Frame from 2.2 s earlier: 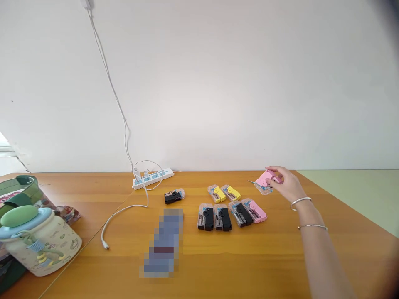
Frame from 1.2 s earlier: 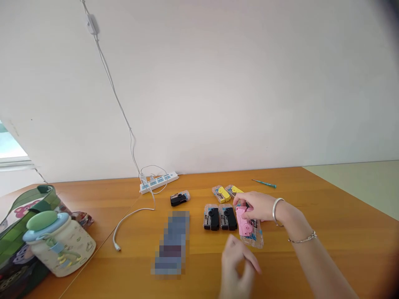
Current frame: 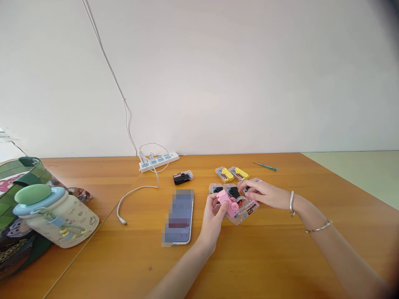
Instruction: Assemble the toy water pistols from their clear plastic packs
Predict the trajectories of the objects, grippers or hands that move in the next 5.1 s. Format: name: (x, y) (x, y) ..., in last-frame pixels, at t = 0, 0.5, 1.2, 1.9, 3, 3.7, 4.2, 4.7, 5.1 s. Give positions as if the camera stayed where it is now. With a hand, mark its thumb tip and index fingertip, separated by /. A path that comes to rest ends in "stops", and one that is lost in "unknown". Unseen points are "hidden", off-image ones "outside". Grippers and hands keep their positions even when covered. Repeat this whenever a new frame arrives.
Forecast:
pink water pistol grip: (228, 203) (235, 208) (239, 217) (244, 214) (246, 214) (250, 207) (258, 199) (245, 216) (244, 215)
clear water pistol body: (244, 211) (253, 212) (232, 198) (230, 210) (230, 220) (235, 218) (240, 231) (243, 245) (241, 243)
small round pink cap: (234, 207) (241, 206) (234, 212) (238, 216) (241, 215) (248, 211) (252, 202) (240, 220) (239, 219)
left hand: (228, 200)/(225, 198) (232, 203)/(229, 204) (242, 213)/(234, 203) (229, 201)/(227, 200) (231, 204)/(232, 207) (229, 204)/(234, 203) (240, 216)/(241, 217) (246, 234)/(249, 228) (240, 227)/(241, 216)
right hand: (247, 195)/(241, 194) (256, 193)/(251, 193) (253, 198)/(244, 190) (243, 211)/(235, 199) (243, 216)/(242, 211) (247, 209)/(241, 200) (255, 202)/(252, 196) (243, 219)/(238, 212) (243, 218)/(239, 209)

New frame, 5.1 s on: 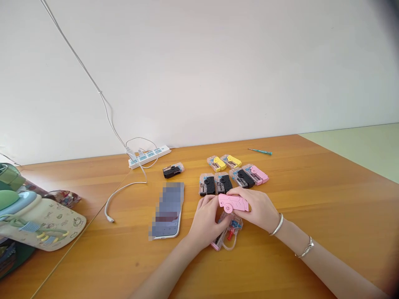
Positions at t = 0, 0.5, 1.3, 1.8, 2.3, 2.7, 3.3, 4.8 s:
pink water pistol grip: (233, 203) (233, 200) (223, 194) (224, 197) (223, 198) (223, 194) (228, 197) (225, 213)
small round pink cap: (228, 208) (233, 209) (229, 200) (230, 204) (231, 198) (232, 192) hidden hidden
left hand: (229, 216)/(231, 205) (225, 205)/(225, 208) (225, 203)/(227, 208) (225, 206)/(228, 208) (219, 202)/(226, 210) (219, 199)/(227, 206) (226, 206)/(233, 207) (226, 208)/(222, 221)
right hand: (232, 207)/(228, 198) (237, 202)/(231, 190) (231, 203)/(233, 204) (232, 203)/(235, 209) (229, 207)/(229, 209) (235, 192)/(235, 198) (237, 200)/(230, 200) (231, 208)/(234, 213)

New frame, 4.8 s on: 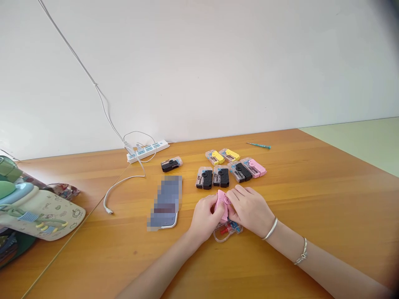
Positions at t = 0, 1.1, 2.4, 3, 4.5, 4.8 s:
pink water pistol grip: (222, 204) (217, 197) (218, 198) (218, 199) (221, 202) (222, 201)
small round pink cap: hidden (233, 196) (224, 192) (223, 195) stops
left hand: (223, 200)/(219, 212) (218, 195)/(223, 200) (219, 191)/(224, 195) (219, 191)/(225, 195) (222, 194)/(227, 198) (225, 196)/(228, 197)
right hand: (227, 199)/(231, 204) (234, 193)/(234, 196) (231, 194)/(224, 194) (229, 198)/(224, 200) (225, 196)/(227, 196) (227, 196)/(227, 198)

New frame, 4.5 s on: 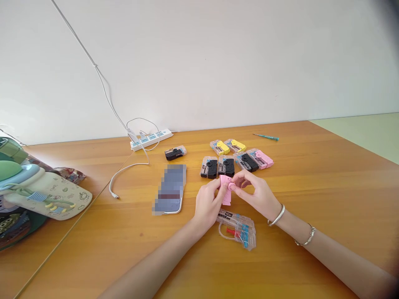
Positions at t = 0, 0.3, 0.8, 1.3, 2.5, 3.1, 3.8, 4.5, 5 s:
pink water pistol grip: (226, 190) (227, 190) (220, 183) (217, 184) (228, 192) (229, 192) (227, 190) (252, 163) (250, 170)
clear water pistol body: (238, 229) (238, 229) (238, 229) (238, 229) (238, 229) (238, 229) (238, 229) (242, 231) (232, 195)
small round pink cap: (231, 186) (232, 185) (231, 188) (229, 191) (234, 188) (236, 190) (234, 187) (258, 157) (255, 166)
left hand: (228, 183)/(232, 187) (230, 184)/(233, 186) (223, 179)/(225, 181) (222, 177)/(222, 184) (234, 186)/(228, 186) (236, 188)/(233, 184) (232, 185)/(227, 182) (253, 234)/(250, 220) (240, 195)/(237, 187)
right hand: (231, 185)/(232, 185) (233, 184)/(232, 187) (236, 179)/(231, 181) (230, 191)/(228, 195) (235, 180)/(236, 176) (234, 183)/(241, 178) (235, 181)/(234, 173) (253, 162)/(248, 165) (241, 173)/(241, 169)

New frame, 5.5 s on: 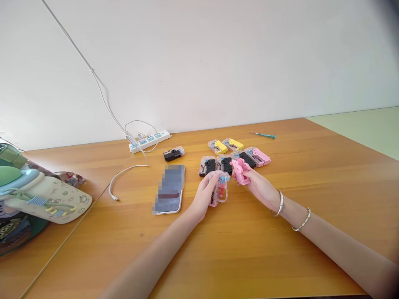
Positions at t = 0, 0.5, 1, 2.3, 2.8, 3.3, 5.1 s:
pink water pistol grip: (240, 171) (233, 185) (233, 188) (233, 191) (237, 182) (228, 177) (259, 157)
clear water pistol body: (218, 187) (213, 183) (217, 184) (220, 188) (226, 180) (216, 172) (252, 153)
small round pink cap: (239, 176) (228, 189) (228, 191) (228, 195) (232, 183) (223, 175) hidden
left hand: (219, 173)/(224, 177) (214, 170)/(217, 171) (219, 175)/(220, 175) (223, 179)/(224, 184) (226, 184)/(227, 187) (223, 179)/(222, 178) (235, 210)/(238, 209)
right hand: (239, 170)/(231, 166) (225, 195)/(228, 185) (224, 195)/(226, 188) (224, 196)/(220, 183) (227, 186)/(230, 183) (227, 189)/(229, 163) (261, 162)/(251, 150)

